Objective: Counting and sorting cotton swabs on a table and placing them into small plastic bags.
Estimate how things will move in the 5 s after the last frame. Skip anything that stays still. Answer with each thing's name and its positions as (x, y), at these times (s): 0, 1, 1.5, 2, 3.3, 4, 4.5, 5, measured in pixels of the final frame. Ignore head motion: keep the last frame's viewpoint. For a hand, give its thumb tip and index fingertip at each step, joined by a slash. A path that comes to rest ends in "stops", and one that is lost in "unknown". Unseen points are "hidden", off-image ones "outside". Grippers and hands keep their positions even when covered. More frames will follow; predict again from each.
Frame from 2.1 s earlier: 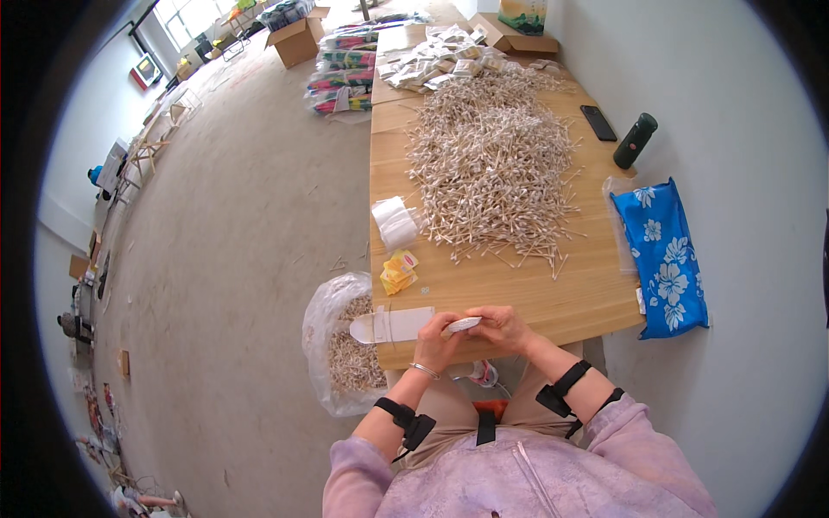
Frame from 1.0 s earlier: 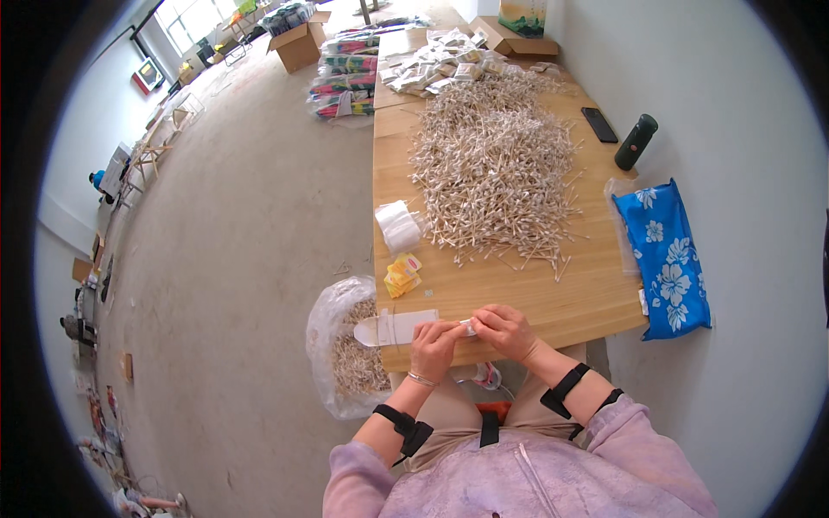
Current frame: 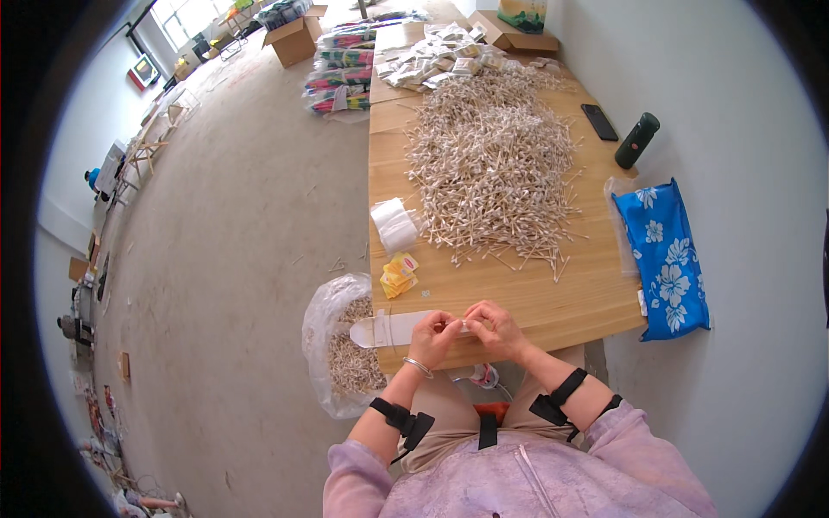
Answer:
small plastic bag filled with cotton swabs: (462, 326) (459, 325) (460, 323) (464, 322) (464, 328) (479, 162) hidden hidden
left hand: (458, 323)/(454, 324) (453, 325)/(451, 320) (452, 326)/(449, 321) (457, 322)/(455, 320) (466, 339)/(460, 314) (432, 337)/(430, 328) (438, 336)/(433, 327) (440, 338)/(436, 330)
right hand: (469, 323)/(471, 323) (462, 325)/(463, 321) (472, 321)/(476, 316) (466, 320)/(469, 316) (463, 299)/(466, 308) (498, 181)/(491, 194) (430, 249)/(439, 249) (409, 233)/(424, 230)

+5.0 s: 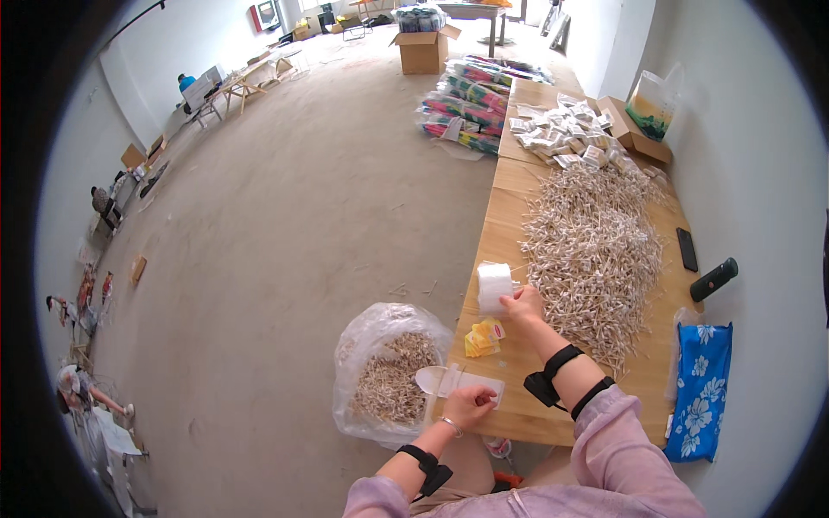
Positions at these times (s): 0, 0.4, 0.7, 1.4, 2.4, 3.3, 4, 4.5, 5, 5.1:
empty small clear plastic bag: hidden hidden hidden (510, 291) (505, 308) (392, 377) (415, 384) (430, 386) (428, 379) (427, 378)
left hand: (493, 404)/(492, 395) (496, 403)/(495, 393) (500, 401)/(500, 392) (487, 384)/(489, 380) (400, 374)/(406, 374) (375, 368)/(382, 369) (412, 380)/(408, 374) (426, 386)/(424, 378) stops
right hand: (501, 298)/(514, 300) (512, 293)/(523, 295) (511, 293)/(523, 294) (520, 291)/(527, 295) (502, 328)/(500, 337) (399, 376)/(401, 382) (414, 369)/(416, 374) (430, 376)/(430, 381) stops

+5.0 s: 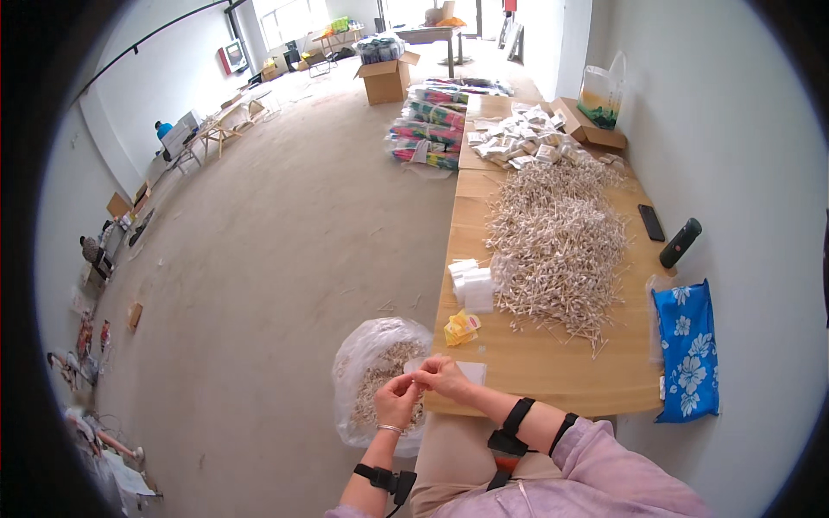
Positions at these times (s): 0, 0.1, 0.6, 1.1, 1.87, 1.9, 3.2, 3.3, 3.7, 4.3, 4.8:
empty small clear plastic bag: (414, 372) (414, 370) (408, 374) (407, 375) (404, 374) (403, 373) (386, 362) (392, 368) (395, 363) (401, 372) (403, 370)
left hand: (415, 382)/(415, 375) (412, 380)/(414, 376) (406, 377)/(409, 377) (401, 376)/(399, 378) (401, 372)/(396, 373) (399, 372)/(394, 373) (397, 372)/(398, 375) (404, 375)/(404, 377) (415, 379)/(411, 380) (422, 383)/(410, 380) (388, 373)/(385, 374)
right hand: (413, 373)/(416, 379) (412, 372)/(416, 378) (409, 373)/(415, 375) (410, 376)/(416, 378) (409, 373)/(413, 374) (408, 374)/(413, 375) (410, 358)/(410, 358) (416, 359)/(415, 359) (420, 358)/(421, 359) (424, 360)/(428, 362) (465, 309)/(473, 289)

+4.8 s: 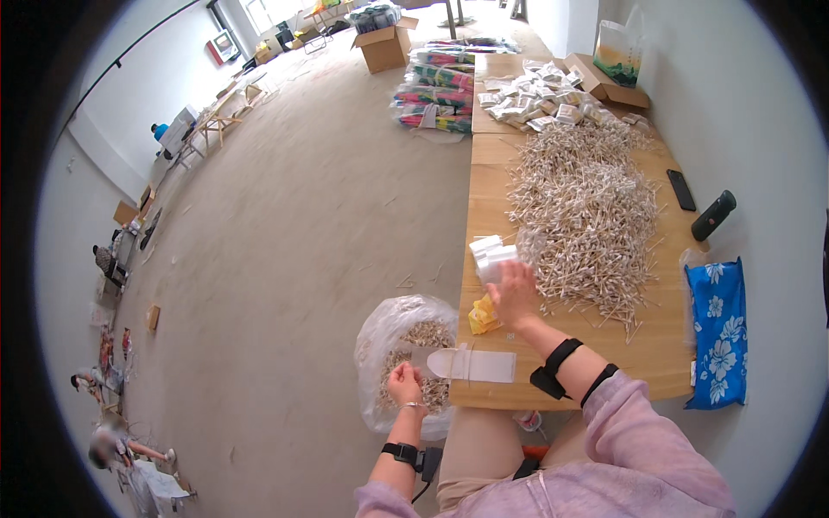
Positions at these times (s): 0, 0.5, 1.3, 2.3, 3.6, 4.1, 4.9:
left hand: (410, 363)/(407, 363) (479, 375)/(475, 364) (493, 387)/(487, 372) (496, 387)/(489, 370) (495, 387)/(488, 369) (487, 380)/(478, 365) (489, 383)/(485, 368)
right hand: (489, 291)/(497, 269) (517, 271)/(516, 262) (499, 275)/(521, 244) (495, 248)/(504, 219) (512, 297)/(516, 280) (587, 328)/(604, 308) (534, 315)/(535, 296)

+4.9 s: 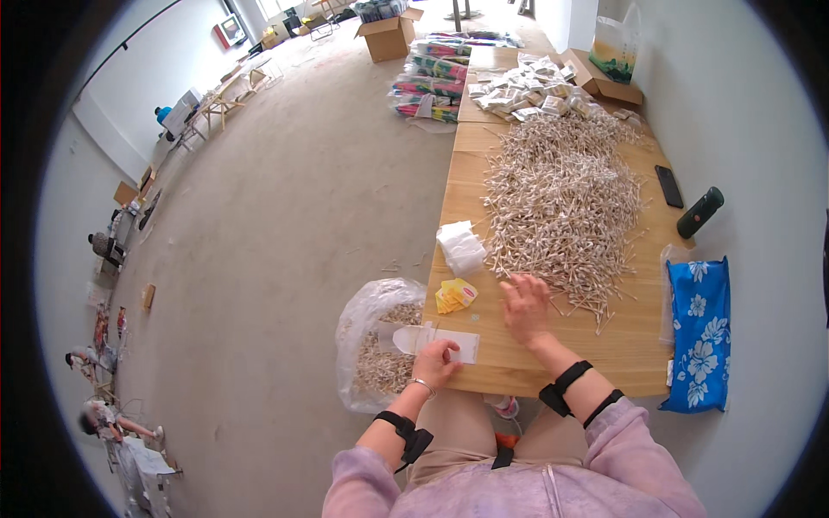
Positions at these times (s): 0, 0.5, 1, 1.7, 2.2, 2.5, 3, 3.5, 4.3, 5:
large handful of cotton swabs: hidden hidden hidden (606, 199) (600, 189) (602, 170) (558, 209) (544, 264) hidden hidden
left hand: (458, 366)/(454, 350) (462, 359)/(458, 341) (466, 322)/(445, 284) (525, 329)/(516, 282) (521, 336)/(515, 290) (524, 332)/(518, 287) (527, 328)/(520, 283) (526, 324)/(516, 281) (498, 345)/(502, 323) (491, 333)/(497, 317)
right hand: (505, 301)/(507, 282) (468, 310)/(467, 290) (496, 275)/(501, 254) (590, 206)/(617, 198) (593, 196)/(615, 199) (608, 186)/(622, 182) (569, 237)/(567, 227) (549, 280)/(553, 253) (538, 326)/(535, 301) (524, 358)/(525, 342)

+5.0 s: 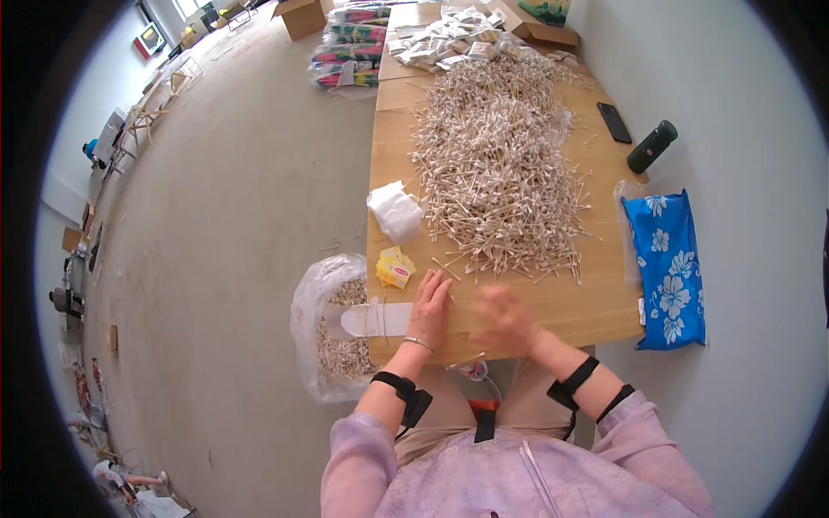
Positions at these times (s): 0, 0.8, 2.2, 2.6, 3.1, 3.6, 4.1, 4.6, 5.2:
left hand: (445, 297)/(448, 279) (443, 285)/(450, 271) (452, 317)/(448, 291) (455, 318)/(452, 302) (453, 317)/(441, 286) (455, 316)/(440, 282) (455, 316)/(438, 281) (454, 317)/(450, 294) (453, 318)/(444, 288)
right hand: (484, 318)/(482, 302) (481, 296)/(496, 277) (471, 309)/(462, 298) (497, 258)/(490, 250) (468, 299)/(460, 290) (486, 293)/(482, 282) (463, 295)/(454, 284) (494, 288)/(493, 281) (460, 295)/(454, 284)

